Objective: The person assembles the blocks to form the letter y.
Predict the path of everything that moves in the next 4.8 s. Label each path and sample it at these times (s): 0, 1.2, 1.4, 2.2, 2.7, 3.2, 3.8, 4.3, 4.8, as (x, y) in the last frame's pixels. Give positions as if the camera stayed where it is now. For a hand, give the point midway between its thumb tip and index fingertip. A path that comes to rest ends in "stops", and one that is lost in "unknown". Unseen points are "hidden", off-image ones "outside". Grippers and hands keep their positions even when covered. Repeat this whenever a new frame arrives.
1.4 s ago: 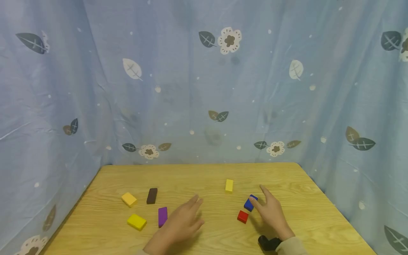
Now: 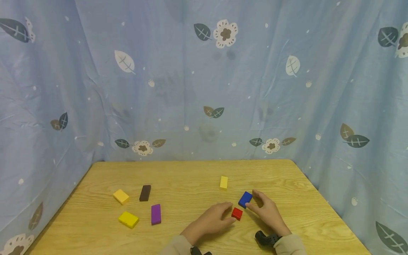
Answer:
red square block: (237, 214) (237, 214) (237, 213) (237, 213) (237, 211) (236, 210) (233, 207) (228, 206) (223, 204)
left hand: (236, 213) (240, 213) (241, 213) (241, 213) (240, 212) (239, 210) (236, 207) (231, 206) (225, 204)
right hand: (251, 197) (249, 199) (249, 199) (248, 199) (249, 198) (251, 197) (251, 197) (248, 196) (241, 196)

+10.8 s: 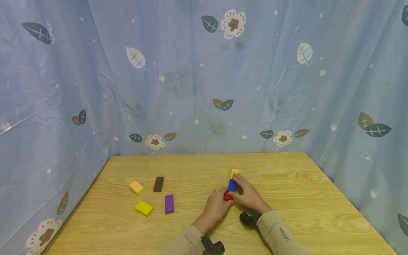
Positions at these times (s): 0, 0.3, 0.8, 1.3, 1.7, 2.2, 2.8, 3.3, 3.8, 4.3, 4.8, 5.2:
purple rectangular block: (169, 204) (169, 204) (169, 204) (169, 204) (169, 204) (169, 204) (169, 204) (170, 203) (172, 203) (174, 200) (175, 194) (177, 189)
left hand: (232, 196) (233, 196) (232, 195) (229, 194) (204, 189) (175, 192) (171, 200) (170, 204) (173, 204) (175, 200) (174, 194) (177, 190)

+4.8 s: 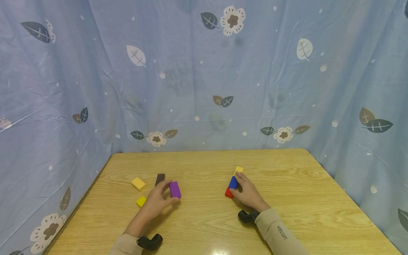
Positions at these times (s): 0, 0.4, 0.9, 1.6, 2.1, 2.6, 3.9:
purple rectangular block: (175, 190) (178, 185) (190, 180) (205, 182) (215, 182) (218, 183) (220, 185)
left hand: (175, 190) (178, 186) (190, 180) (206, 181) (216, 181) (218, 182) (221, 186)

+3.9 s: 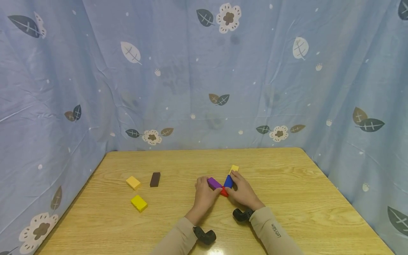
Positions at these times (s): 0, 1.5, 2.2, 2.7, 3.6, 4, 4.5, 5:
left hand: (216, 184) (215, 186) (211, 182) (197, 179) (154, 173) (153, 178) stops

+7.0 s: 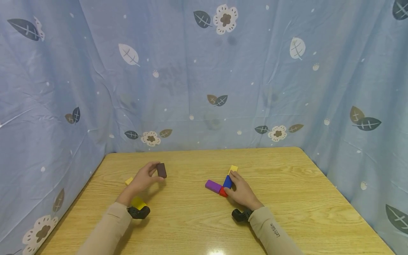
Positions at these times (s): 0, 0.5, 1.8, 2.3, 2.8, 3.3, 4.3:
dark brown rectangular block: (161, 170) (172, 168) (197, 174) (199, 176) stops
left hand: (161, 171) (172, 169) (197, 174) stops

